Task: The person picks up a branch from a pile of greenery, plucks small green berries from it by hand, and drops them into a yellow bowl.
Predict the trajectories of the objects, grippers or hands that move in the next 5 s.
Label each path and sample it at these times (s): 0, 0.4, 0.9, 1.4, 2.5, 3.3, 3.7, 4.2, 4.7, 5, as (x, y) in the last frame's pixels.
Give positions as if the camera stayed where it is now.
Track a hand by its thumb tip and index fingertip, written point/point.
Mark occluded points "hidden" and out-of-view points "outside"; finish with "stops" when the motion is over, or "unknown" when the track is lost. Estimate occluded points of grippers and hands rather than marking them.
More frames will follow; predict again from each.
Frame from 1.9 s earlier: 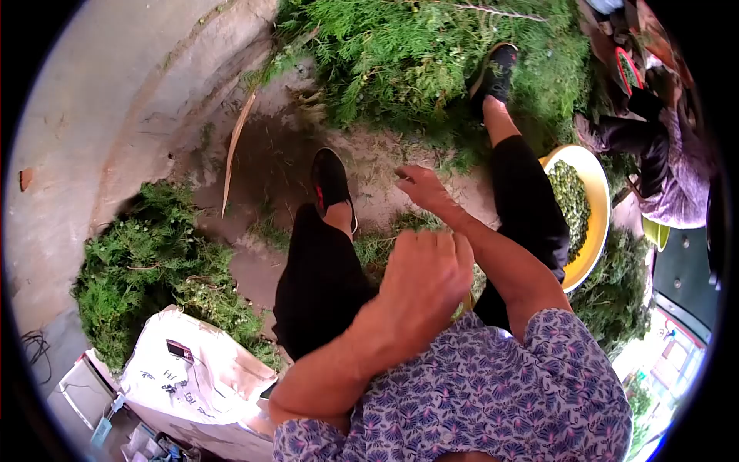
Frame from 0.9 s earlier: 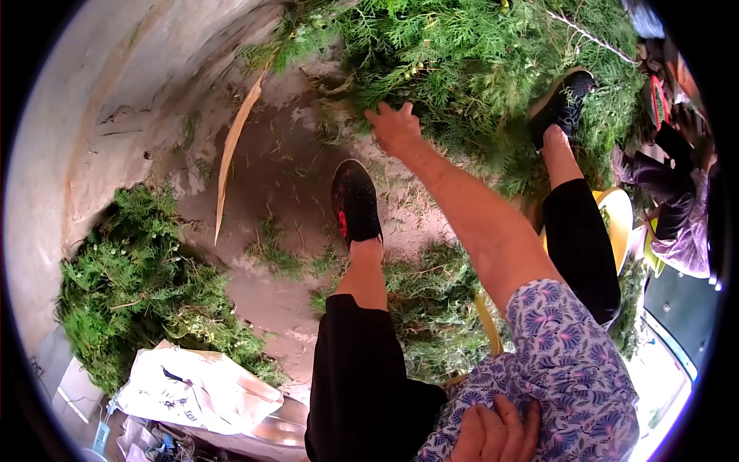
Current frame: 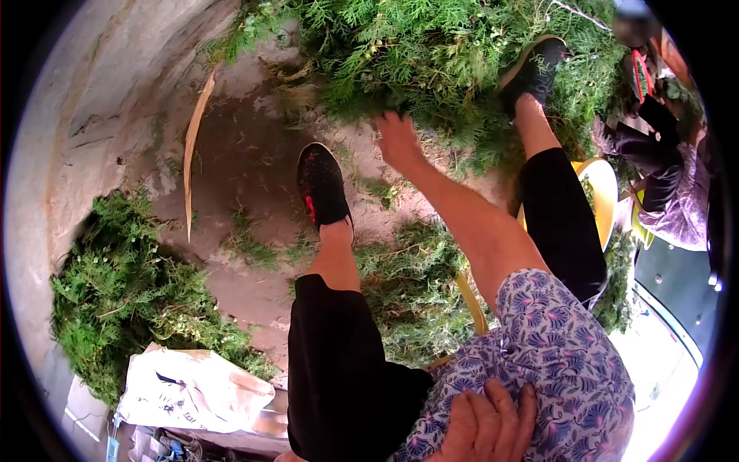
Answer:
loose clump of cypress sprigs: (376, 189) (376, 189) (376, 189) (376, 189) (376, 189) (396, 181) stops
left hand: (434, 332)/(435, 305) (434, 308)/(431, 287) (351, 196)/(362, 185) (351, 199)/(362, 189) (495, 414)/(497, 397) (498, 365)/(495, 340) (541, 365)/(533, 349) (537, 350)/(529, 332) (537, 356)/(528, 332) (542, 358)/(528, 330)
right hand: (380, 145)/(379, 119) (425, 140)/(433, 132) (433, 117)/(437, 110) (453, 144)/(464, 141) (419, 187)/(420, 167) (427, 215)/(418, 195) (437, 197)/(434, 185) (459, 192)/(454, 183) (436, 173)/(442, 159) (442, 159)/(442, 154)

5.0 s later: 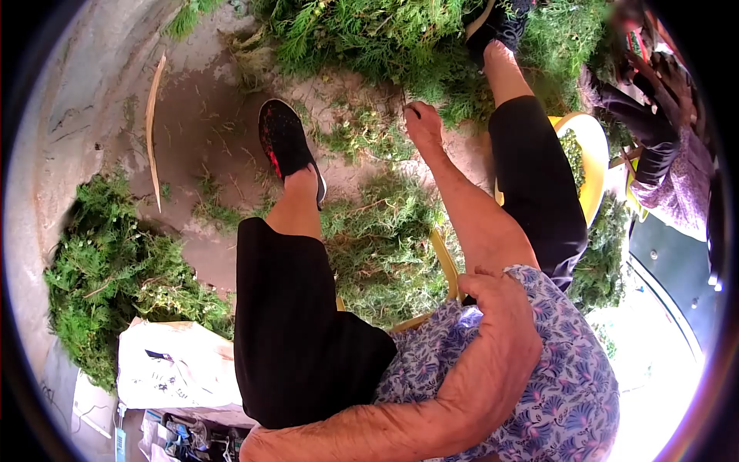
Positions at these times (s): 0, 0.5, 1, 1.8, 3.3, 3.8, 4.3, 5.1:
handful of green berries: (413, 112) (406, 111) (406, 113) (571, 154) (605, 224) (606, 235) (600, 217) hidden
left hand: (501, 323)/(482, 287) (497, 323)/(484, 283) (492, 318)/(478, 280) (541, 209)/(544, 217) (586, 253)/(586, 250) (588, 261)/(576, 263) (521, 320)/(515, 320) (500, 339)/(490, 314)
right hand: (406, 110)/(406, 106) (398, 115)/(401, 106) (396, 115)/(401, 106) (575, 145)/(560, 129) (601, 226)/(601, 212) (611, 241)/(607, 228) (601, 206)/(605, 199) (409, 149)/(405, 135)

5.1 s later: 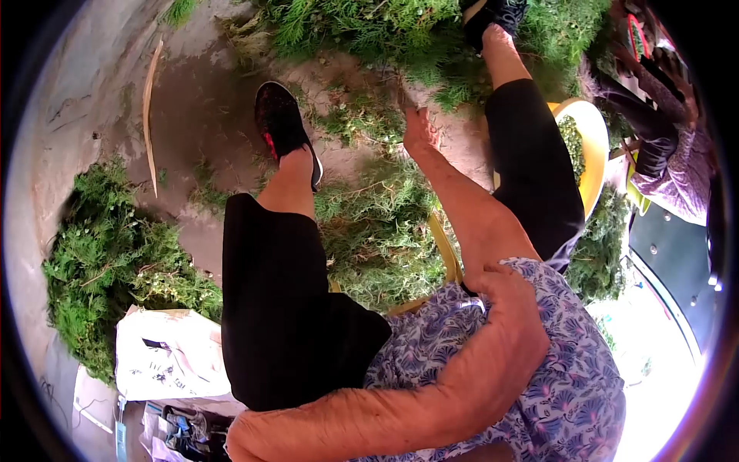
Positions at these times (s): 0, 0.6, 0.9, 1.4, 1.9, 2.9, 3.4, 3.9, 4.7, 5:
handful of green berries: hidden hidden hidden (412, 129) (416, 121) (412, 140) (410, 141) (395, 140) (387, 120) (381, 95)
left hand: (502, 316)/(491, 289) (495, 314)/(480, 271) unknown
right hand: (410, 129)/(406, 115) (392, 142)/(395, 126) (383, 141)/(389, 123) (404, 135)/(405, 121) (407, 123)/(411, 116) (404, 136)/(405, 135) (400, 142)/(400, 139) (387, 142)/(390, 135) (379, 122)/(380, 120) (369, 98)/(375, 93)

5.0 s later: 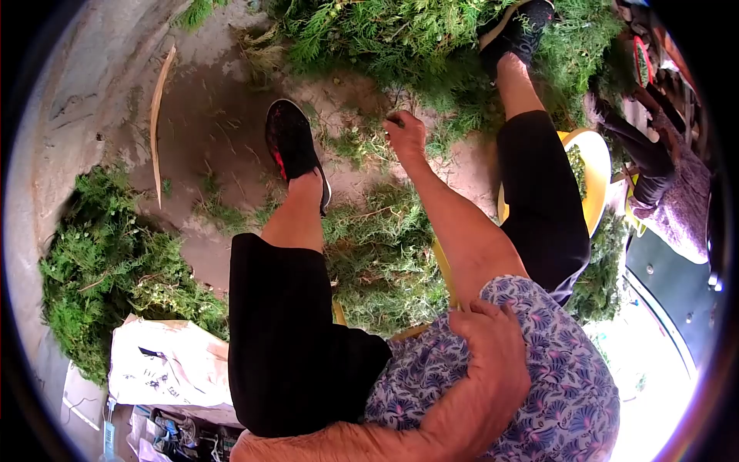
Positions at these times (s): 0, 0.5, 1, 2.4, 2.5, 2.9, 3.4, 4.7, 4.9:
handful of green berries: (395, 121) (399, 114) (391, 97) (339, 75) (344, 78) (383, 101) (588, 306) (598, 263) hidden
right hand: (383, 124)/(389, 119) (383, 114)/(386, 116) (379, 99)/(387, 87) (333, 80)/(338, 68) (337, 84)/(341, 73) (383, 78)/(379, 79) (607, 303)/(595, 289) (609, 265)/(608, 252) (608, 251)/(607, 236)

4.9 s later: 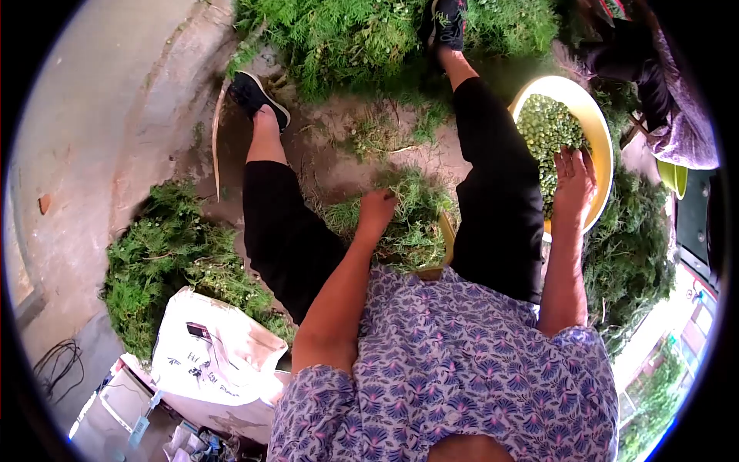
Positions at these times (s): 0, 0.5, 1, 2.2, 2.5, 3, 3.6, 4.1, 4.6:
small cypress sprig with berries: hidden hidden (362, 147) (425, 254) (419, 241) (428, 252) hidden hidden hidden
handful of green berries: hidden hidden hidden hidden hidden hidden (467, 219) (435, 242) (432, 255)
left hand: (397, 200)/(395, 199) (367, 161)/(362, 158) (371, 157)/(363, 153) (414, 257)/(418, 252) (390, 250)/(396, 245) (412, 259)/(419, 258) (426, 253)/(422, 246) (436, 256)/(433, 250) (429, 263)/(429, 245)
right hand: (576, 155)/(574, 144) (470, 140)/(466, 130) (449, 146)/(443, 140) (453, 208)/(445, 198) (443, 249)/(435, 231) (463, 235)/(451, 237) (517, 201)/(455, 194) (457, 238)/(430, 222) (452, 260)/(428, 232)

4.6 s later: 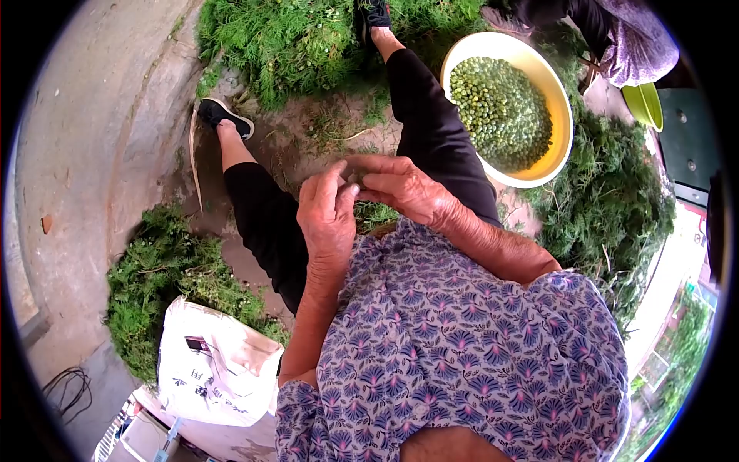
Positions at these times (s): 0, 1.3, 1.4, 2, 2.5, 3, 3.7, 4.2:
handful of green berries: (352, 179) (353, 181) (355, 181) (360, 188) (530, 113) hidden hidden hidden
left hand: (355, 190)/(344, 168) (348, 186)/(346, 173) (350, 185)/(348, 172) (341, 185)/(345, 187) (341, 205)/(341, 193) (323, 182)/(324, 178) (313, 143)/(307, 140) (315, 137)/(309, 130)
right hand: (368, 176)/(347, 162) (362, 188)/(343, 166) (360, 194)/(346, 162) (362, 196)/(345, 161) (524, 106)/(530, 93) (450, 103)/(449, 91) (432, 92)/(432, 81) (429, 90)/(428, 84)

